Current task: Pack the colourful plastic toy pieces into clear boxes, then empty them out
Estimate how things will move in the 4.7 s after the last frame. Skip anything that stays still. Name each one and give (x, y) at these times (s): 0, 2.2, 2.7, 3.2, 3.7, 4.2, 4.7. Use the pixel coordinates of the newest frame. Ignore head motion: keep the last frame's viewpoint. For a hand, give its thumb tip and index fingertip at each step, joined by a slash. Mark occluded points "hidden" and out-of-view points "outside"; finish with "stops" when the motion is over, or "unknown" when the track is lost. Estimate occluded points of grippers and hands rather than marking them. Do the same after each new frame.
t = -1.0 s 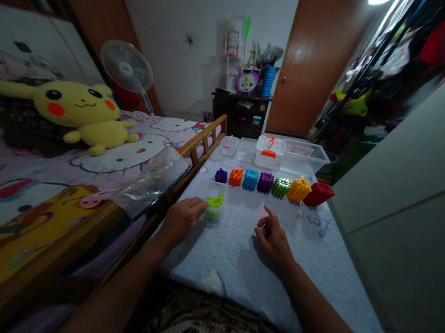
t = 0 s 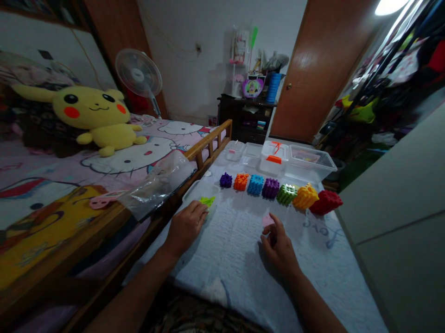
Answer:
clear box with pink latches: (234, 152) (235, 146) (233, 147) (229, 139) (253, 191) (263, 225) (263, 228)
clear plastic lid: (235, 147) (235, 142) (234, 142) (229, 134) (254, 184) (263, 220) (263, 223)
right hand: (265, 238)/(268, 215) (239, 160)/(234, 154) (235, 160)/(230, 153) (237, 148)/(233, 143) (273, 184)/(267, 183) (283, 215)/(277, 217) (281, 218)/(278, 217)

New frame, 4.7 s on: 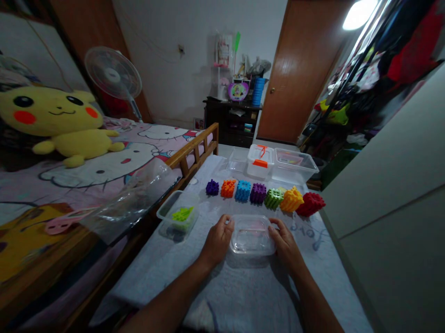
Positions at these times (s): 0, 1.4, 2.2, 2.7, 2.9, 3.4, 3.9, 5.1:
clear box with pink latches: (250, 239) (250, 239) (249, 237) (242, 235) (242, 235) (243, 236) (248, 236) (248, 237)
clear plastic lid: (250, 233) (252, 234) (250, 231) (285, 215) (288, 226) (291, 236) (297, 238) (297, 238)
left hand: (233, 220)/(235, 226) (229, 219)/(235, 221) (229, 219)/(236, 220) (223, 217)/(228, 217) (223, 216)/(227, 217) (223, 216)/(228, 216) (228, 219)/(232, 219) (231, 204)/(234, 197)
right hand: (268, 225)/(265, 224) (270, 228)/(263, 226) (264, 232)/(259, 229) (300, 222)/(296, 216) (301, 227)/(296, 224) (292, 235)/(286, 228) (267, 232)/(265, 217) (269, 229)/(265, 217)

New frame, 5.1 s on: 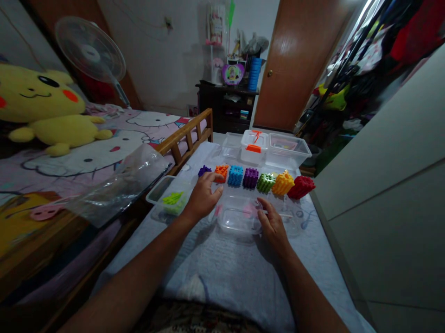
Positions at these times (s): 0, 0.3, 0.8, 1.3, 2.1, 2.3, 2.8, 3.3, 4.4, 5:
stack of blue toy pieces: (236, 172) (236, 172) (238, 172) (238, 172) (237, 169) (242, 179) (249, 214) (249, 223) (247, 225) (235, 223)
left hand: (221, 188)/(225, 181) (229, 178)/(234, 165) (233, 184)/(242, 169) (233, 181)/(238, 173) (232, 176)/(237, 168) (235, 189)/(242, 178) (242, 220)/(250, 211) (244, 226)/(255, 217) (237, 224)/(241, 224) (233, 215)/(234, 216)
right hand: (259, 210)/(256, 199) (258, 210)/(256, 199) (259, 211)/(257, 200) (259, 211)/(257, 200) (259, 211)/(256, 200) (261, 210)/(257, 200) (261, 209)/(256, 199) (259, 210)/(255, 200) (260, 213)/(256, 205) (250, 219)/(256, 225)

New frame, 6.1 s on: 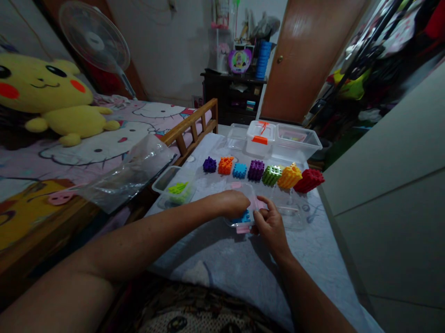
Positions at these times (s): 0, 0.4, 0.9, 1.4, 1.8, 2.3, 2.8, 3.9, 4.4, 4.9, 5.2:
stack of blue toy pieces: (240, 170) (240, 170) (242, 172) (243, 172) (243, 171) (244, 177) (245, 200) (243, 206) (244, 202) (244, 205) (242, 209)
left hand: (240, 212)/(241, 213) (244, 193)/(246, 194) (235, 177)/(243, 167) (236, 177)/(241, 173) (237, 174)/(239, 169) (237, 186)/(242, 174) (239, 203)/(243, 191) (242, 198)/(247, 195) (239, 197)/(241, 197) (241, 200)/(243, 200) (245, 205)/(246, 206)

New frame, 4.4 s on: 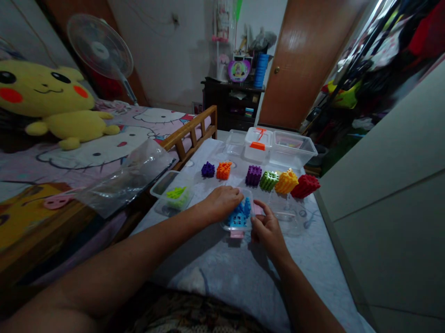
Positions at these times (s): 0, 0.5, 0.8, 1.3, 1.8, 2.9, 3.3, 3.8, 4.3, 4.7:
clear plastic lid: (286, 216) (286, 216) (286, 216) (286, 216) (286, 216) (286, 216) (283, 216) (281, 216) (267, 201) (246, 210)
left hand: (236, 202)/(239, 202) (238, 205)/(240, 205) (242, 210)/(244, 211) (235, 205)/(236, 207) (238, 212)/(239, 208) (227, 197)/(233, 193) (225, 200)/(224, 190) (221, 198)/(221, 190) (229, 198)/(228, 191) (233, 199)/(239, 199)
right hand: (251, 216)/(252, 202) (250, 215)/(252, 203) (250, 216)/(253, 202) (251, 216)/(252, 202) (251, 217)/(253, 202) (261, 212)/(263, 199) (289, 214)/(284, 208) (289, 212)/(282, 211) (280, 205)/(272, 200) (262, 203)/(252, 200)

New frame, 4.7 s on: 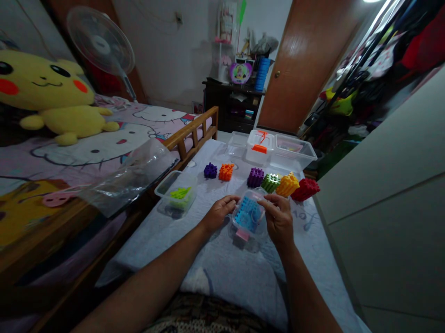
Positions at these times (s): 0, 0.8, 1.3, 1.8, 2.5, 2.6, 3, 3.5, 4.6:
left hand: (238, 201)/(242, 201) (244, 218)/(242, 200) (236, 206)/(230, 191) (240, 213)/(231, 196) (239, 212)/(231, 198) (239, 212)/(231, 198) (238, 213)/(232, 198) (237, 213)/(235, 199) (249, 234)/(242, 195)
right hand: (266, 205)/(256, 202) (268, 202)/(268, 193) (267, 204)/(268, 199) (266, 205)/(262, 198) stops

